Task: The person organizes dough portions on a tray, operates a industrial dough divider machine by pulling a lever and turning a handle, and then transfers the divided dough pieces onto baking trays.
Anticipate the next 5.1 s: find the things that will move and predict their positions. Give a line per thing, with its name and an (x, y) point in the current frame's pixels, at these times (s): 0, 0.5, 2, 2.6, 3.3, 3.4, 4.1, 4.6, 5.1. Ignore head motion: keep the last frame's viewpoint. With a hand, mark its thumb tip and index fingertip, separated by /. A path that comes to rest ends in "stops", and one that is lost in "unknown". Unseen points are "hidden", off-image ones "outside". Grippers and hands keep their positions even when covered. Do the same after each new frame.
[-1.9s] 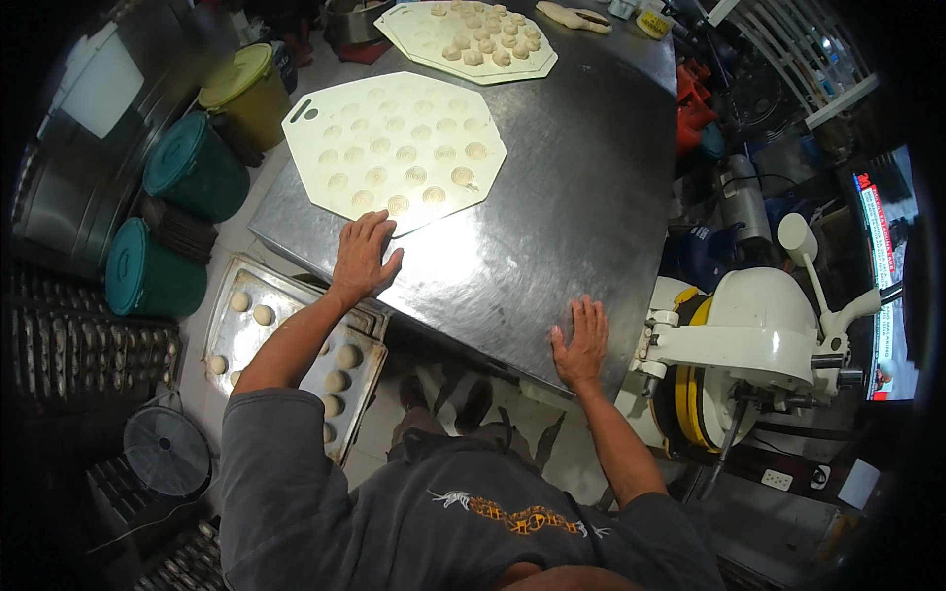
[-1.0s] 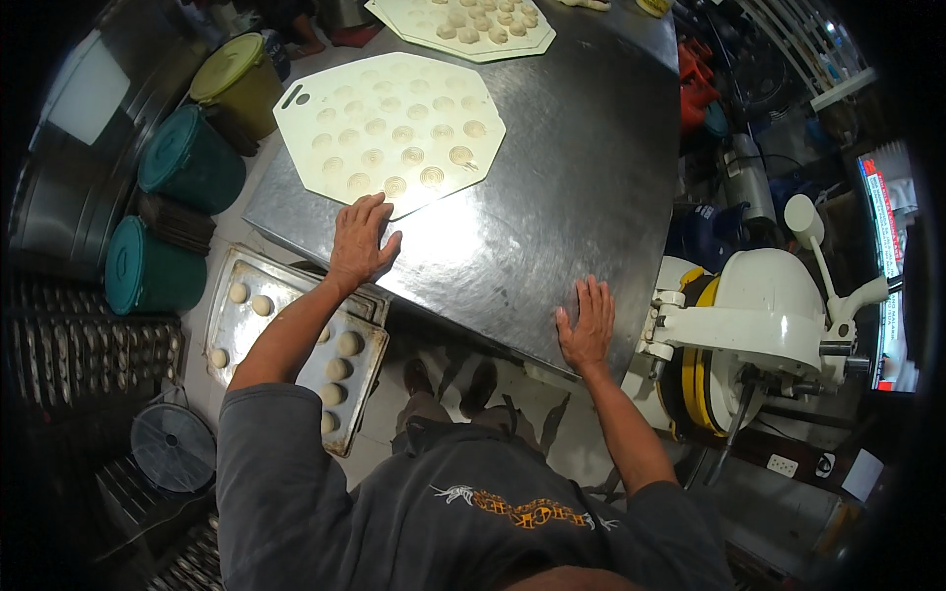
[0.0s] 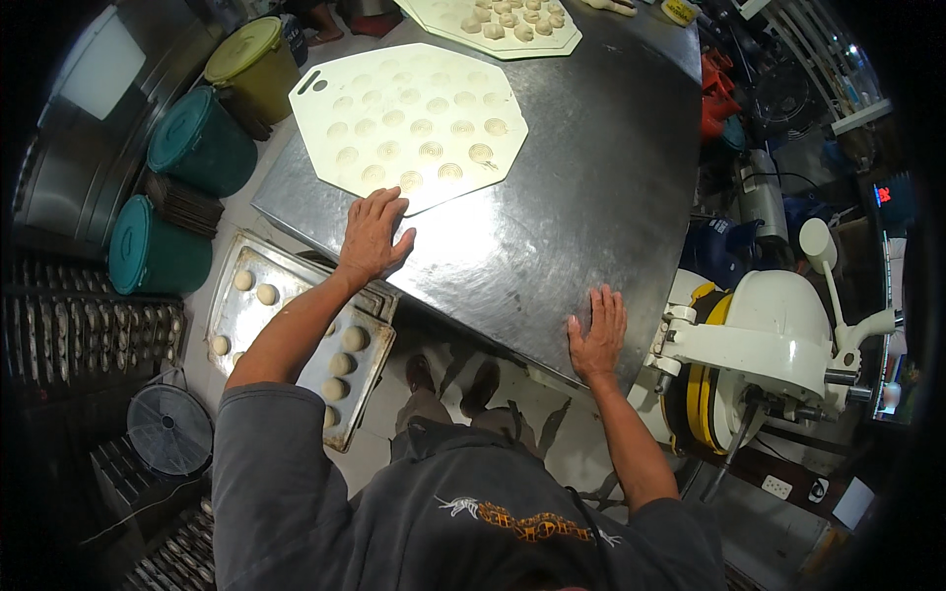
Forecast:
right hand: (573, 321)/(595, 291) (574, 320)/(596, 291) (576, 318)/(597, 289) (579, 316)/(600, 287) (576, 318)/(598, 288) (574, 317)/(597, 288) (564, 322)/(588, 294) (558, 317)/(583, 290) (554, 316)/(581, 289)

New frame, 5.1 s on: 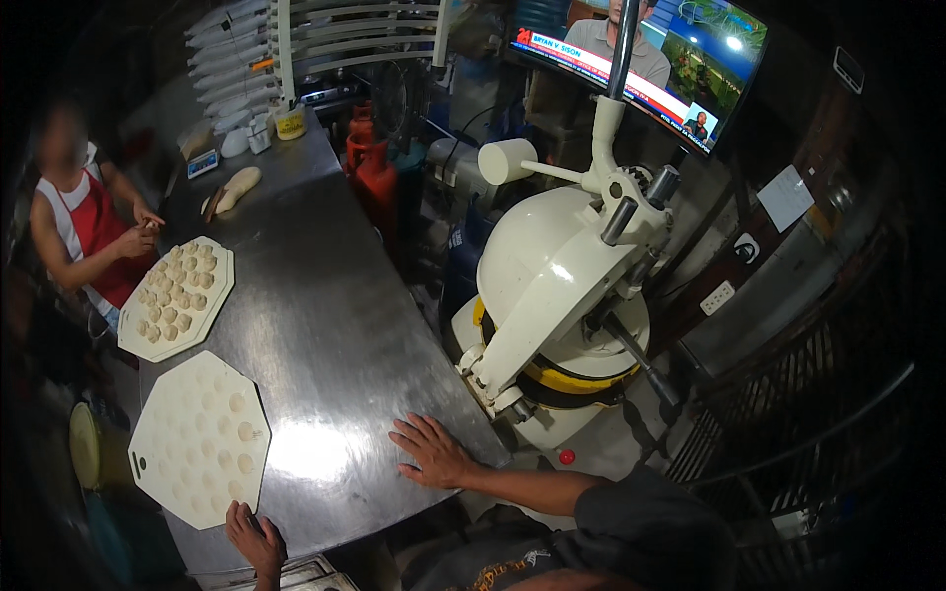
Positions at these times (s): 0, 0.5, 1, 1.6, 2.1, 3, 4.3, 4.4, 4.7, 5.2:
white octagonal plate with dough pieces: (176, 297) (176, 297) (176, 297) (176, 297) (176, 297) (176, 297) (333, 354) (341, 358) (350, 402) (379, 456)
left hand: (262, 523)/(241, 508) (261, 524)/(241, 509) (261, 524)/(241, 509) (261, 523)/(241, 508) (262, 524)/(242, 508) (263, 511)/(242, 496) (314, 460)/(301, 451) (328, 469)/(313, 457) (419, 514)/(404, 498) (330, 553)/(336, 551)

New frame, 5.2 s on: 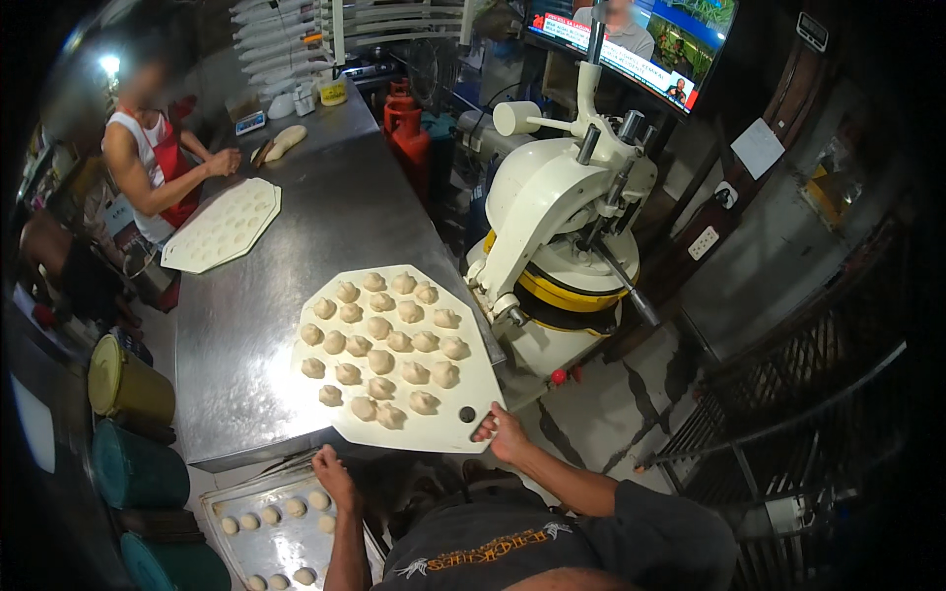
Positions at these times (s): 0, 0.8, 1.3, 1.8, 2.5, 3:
white octagonal plate with dough pieces: (393, 356) (506, 423) (577, 410) (593, 387) (585, 326) (583, 326)
left hand: (332, 445)/(338, 447) (400, 444)/(422, 438) (479, 433)/(492, 431) (518, 383)/(529, 385) (527, 319)/(532, 334) (526, 316)/(530, 335)
right hand: (495, 402)/(491, 415) (621, 461)/(613, 473) (665, 461)/(657, 466) (681, 443)/(673, 451) (630, 334)/(624, 341) (621, 332)/(621, 337)

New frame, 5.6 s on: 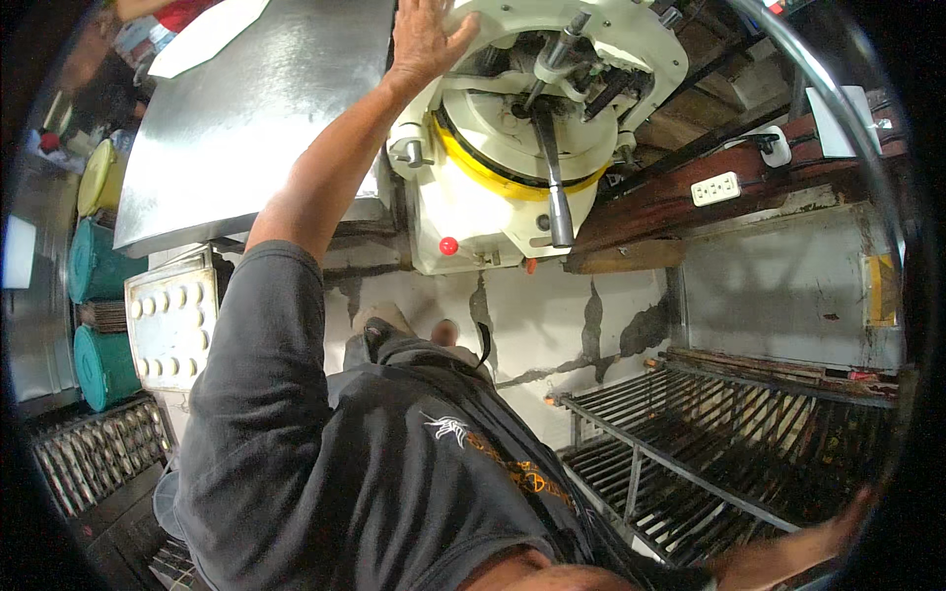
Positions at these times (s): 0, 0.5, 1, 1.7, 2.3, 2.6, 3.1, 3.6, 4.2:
long chrome press lever: hidden (848, 497) (790, 406) (679, 297) (630, 284) (654, 251) (745, 250) (745, 258) (746, 264)
short divider lever with gray grip: (554, 177) (547, 168) (584, 187) (575, 188) (567, 183) stops
lever with red ball knob: (448, 245) (448, 245) (448, 245) (448, 245) (435, 248) (409, 257) (370, 278) stops
left hand: (466, 15)/outside (558, 257)/(570, 230) (637, 247)/(634, 237) (611, 266)/(609, 248) (448, 260)/(436, 257) (412, 272)/(411, 270) (385, 279)/(384, 274) stops

